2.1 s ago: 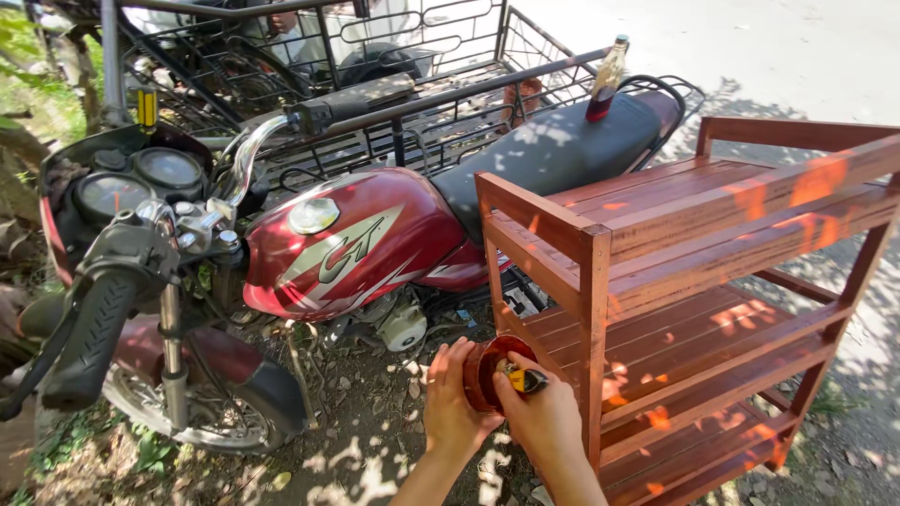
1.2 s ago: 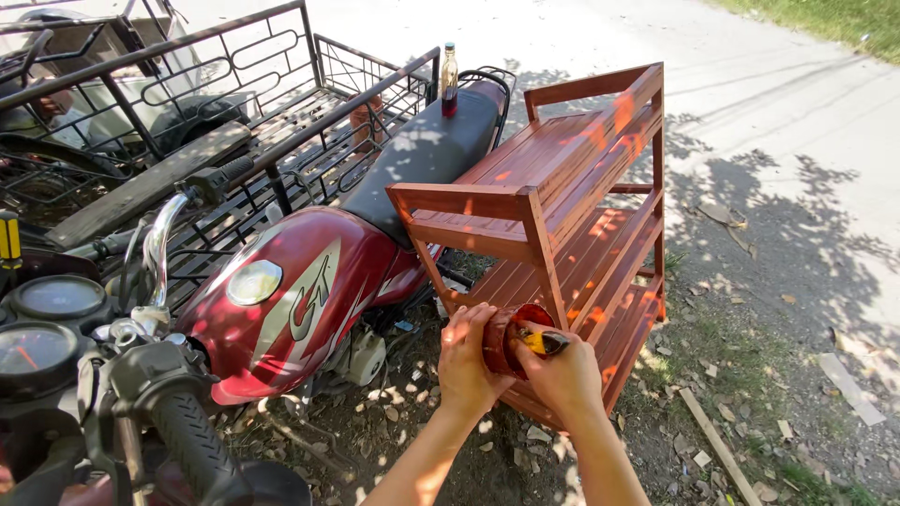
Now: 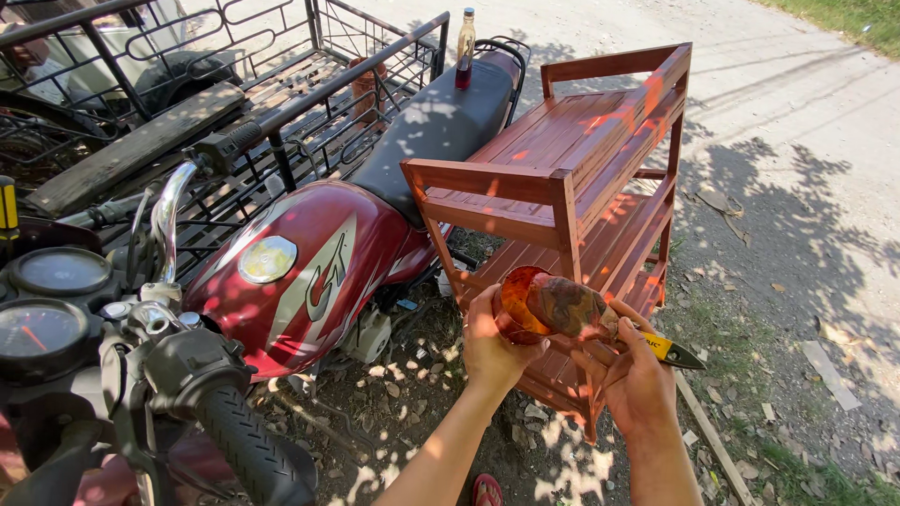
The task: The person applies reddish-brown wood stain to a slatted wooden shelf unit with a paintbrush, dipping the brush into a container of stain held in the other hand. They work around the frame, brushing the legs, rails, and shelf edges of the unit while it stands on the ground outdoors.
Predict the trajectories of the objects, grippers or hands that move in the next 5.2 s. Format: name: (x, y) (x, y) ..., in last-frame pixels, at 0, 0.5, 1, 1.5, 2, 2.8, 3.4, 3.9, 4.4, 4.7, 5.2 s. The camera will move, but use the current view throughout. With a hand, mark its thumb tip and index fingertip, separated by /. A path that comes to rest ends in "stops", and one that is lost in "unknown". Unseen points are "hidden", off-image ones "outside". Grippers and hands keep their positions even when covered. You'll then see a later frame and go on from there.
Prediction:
cut plastic bottle cup of red stain: (522, 305) (482, 251) (378, 206) (287, 203) (283, 210) (275, 209) stops
yellow-handled paintbrush with cloth-wrapped head: (613, 325) (570, 245) (448, 180) (360, 166) (393, 169) (579, 244) (560, 236) (573, 252) (570, 267) (574, 283) (577, 338)
left hand: (544, 342)/(500, 287) (503, 276)/(457, 229) (414, 214)/(353, 194) (325, 198)/(264, 189) (339, 226)/(273, 228) (500, 272)/(481, 248) (499, 287)/(482, 263) (502, 283)/(485, 261) (508, 285)/(493, 264) (517, 300)/(503, 281) (529, 321)/(516, 304)
right hand: (625, 323)/(615, 301) (573, 240)/(565, 227) (453, 179)/(444, 177) (363, 161)/(356, 155) (396, 163)/(389, 152) (569, 240)/(559, 216) (550, 236)/(541, 207) (562, 243)/(550, 217) (560, 260)/(548, 235) (566, 272)/(554, 250) (577, 331)/(559, 310)

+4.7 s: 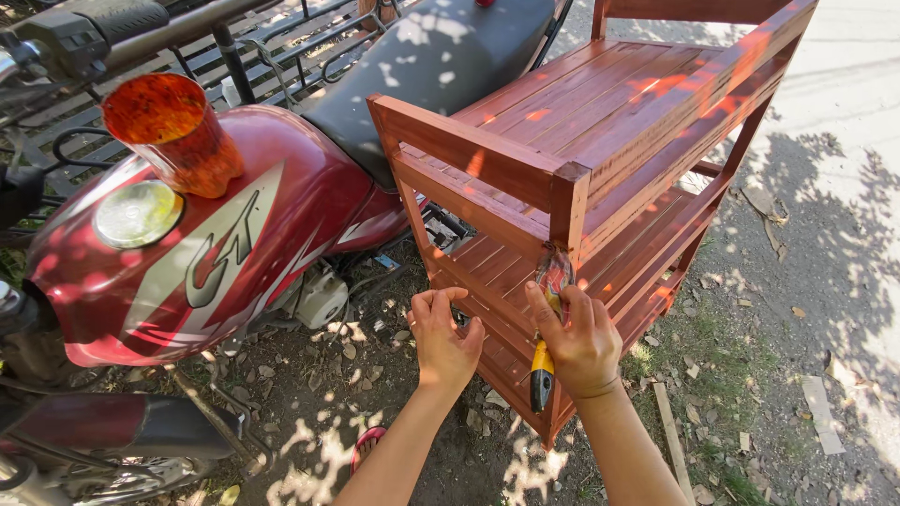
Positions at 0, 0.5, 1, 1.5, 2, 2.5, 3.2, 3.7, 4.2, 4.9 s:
yellow-handled paintbrush with cloth-wrapped head: (548, 330) (543, 382) (554, 359) (549, 344) (542, 401) (547, 422) (548, 441) (529, 441) (533, 455) (543, 479)
left hand: (476, 323)/(463, 296) (489, 347)/(477, 323) (487, 354)/(475, 331) (497, 349)/(484, 325) (496, 361)/(486, 339) (497, 379)/(489, 355) (504, 376)/(507, 356) (507, 360)/(508, 349) (515, 371)/(518, 359) (512, 399)/(520, 390)
right hand: (543, 309)/(531, 280) (546, 371)/(528, 344) (554, 348)/(534, 325) (544, 323)/(533, 300) (546, 395)/(529, 368) (545, 416)/(533, 388) (548, 439)/(534, 420) (528, 420)/(524, 417) (530, 440)/(528, 430) (540, 469)/(539, 452)

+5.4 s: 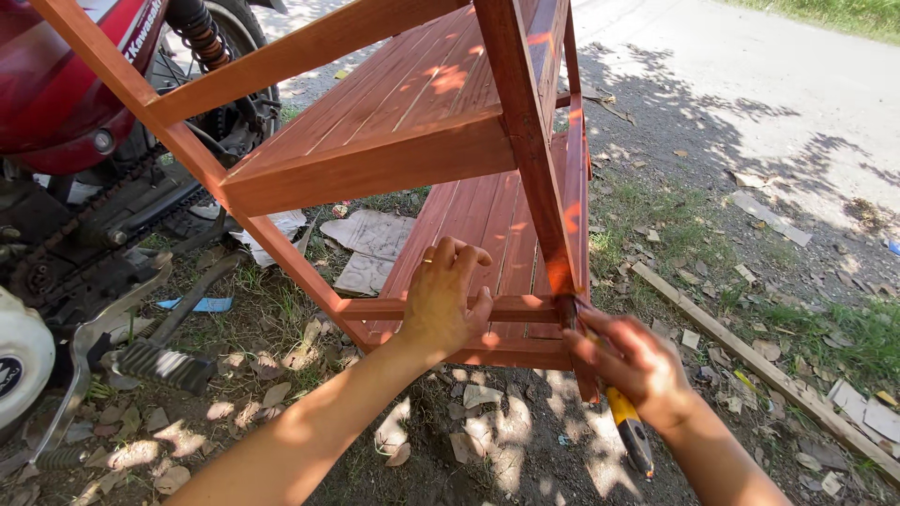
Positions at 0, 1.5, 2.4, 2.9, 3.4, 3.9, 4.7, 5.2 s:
yellow-handled paintbrush with cloth-wrapped head: (607, 379) (615, 466) (618, 471) (613, 460) (614, 471) (585, 477) (542, 434) (544, 384)
left hand: (481, 293)/(482, 260) (516, 377)/(510, 354) (534, 409)/(528, 384) (537, 407)/(528, 388) (537, 449)/(532, 432) (543, 446)/(545, 425) (562, 436)/(553, 424) (548, 367)/(555, 368)
right hand: (575, 346)/(571, 322) (600, 434)/(588, 423) (603, 439)/(586, 427) (605, 433)/(591, 424) (602, 451)/(589, 434) (566, 448)/(569, 436) (580, 459)/(587, 407) (643, 433)/(636, 415)

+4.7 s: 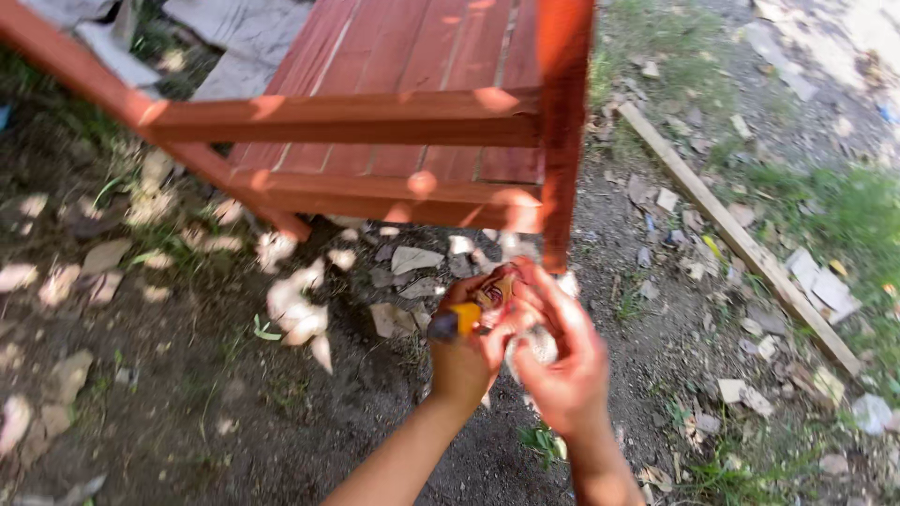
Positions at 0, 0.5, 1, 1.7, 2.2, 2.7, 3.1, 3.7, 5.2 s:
yellow-handled paintbrush with cloth-wrapped head: (478, 302) (490, 241) (501, 246) (495, 246) (508, 247) (507, 241) (506, 245) (504, 246) (494, 259)
left hand: (503, 305)/(494, 290) (497, 220)/(506, 221) (501, 223)/(516, 221) (510, 217)/(511, 215) (523, 242)/(515, 247) (519, 235)/(522, 244) (526, 248)/(520, 256) (532, 240)/(536, 234) (520, 252)/(510, 241)
right hand: (524, 337)/(543, 273) (603, 302)/(599, 281) (607, 295)/(606, 285) (605, 297)/(601, 285) (595, 289)/(590, 277) (596, 301)/(593, 289) (598, 310)/(595, 297) (591, 307)/(589, 298) (606, 323)/(605, 314)

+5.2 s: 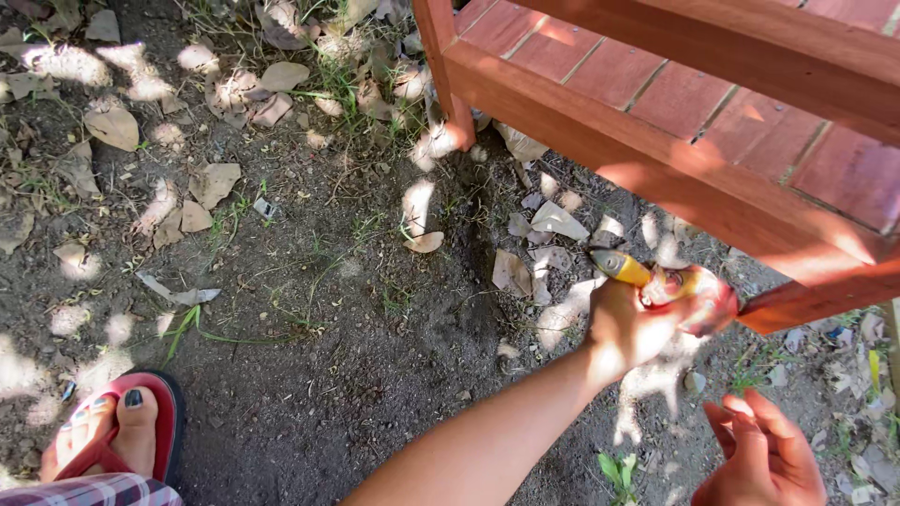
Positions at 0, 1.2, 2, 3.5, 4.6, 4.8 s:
yellow-handled paintbrush with cloth-wrapped head: (661, 288) (791, 308) (821, 407) (654, 379) (727, 437) (658, 380)
left hand: (702, 298)/(691, 278) (693, 327)/(724, 272) (584, 155)/(597, 97) (528, 223)/(539, 196) (580, 211)/(606, 182) (579, 215)/(602, 187)
right hand: (748, 419)/(753, 409) (735, 353)/(802, 334) (826, 405)/(886, 378) (665, 307)/(689, 323) (764, 351)/(783, 372) (666, 313)/(684, 325)

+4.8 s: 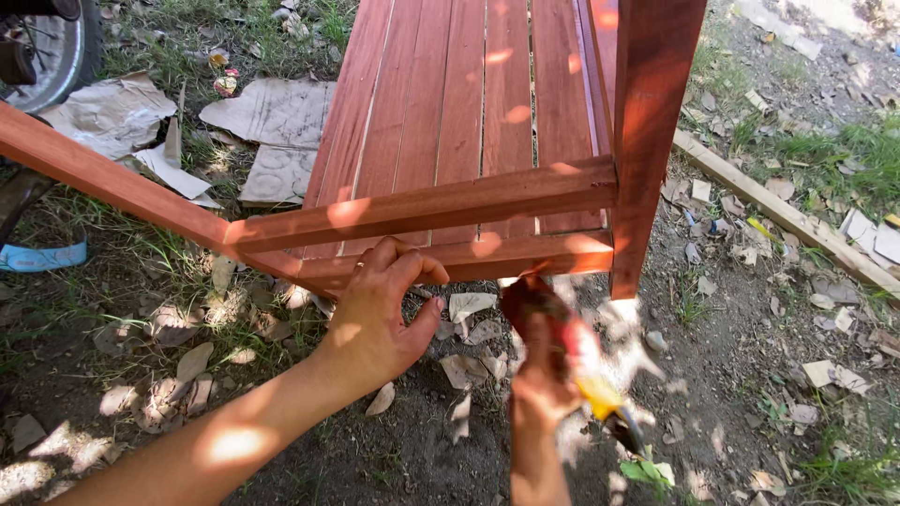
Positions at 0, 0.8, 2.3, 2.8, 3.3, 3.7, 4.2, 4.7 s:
yellow-handled paintbrush with cloth-wrapped head: (574, 360) (567, 342) (597, 345) (330, 326) (391, 327) (359, 322) (389, 327) (329, 324)
left hand: (434, 303)/(433, 278) (390, 328)/(384, 298) (311, 315)/(299, 289) (264, 322)/(249, 296) (235, 331)/(221, 309) (246, 328)/(232, 306) (231, 337)/(218, 316) (280, 321)/(267, 299)
right hand: (544, 313)/(560, 312) (543, 282)/(552, 292) (584, 300)/(600, 289) (318, 272)/(331, 246) (356, 285)/(369, 265) (326, 274)/(339, 252) (371, 287)/(374, 285) (302, 281)/(309, 265)

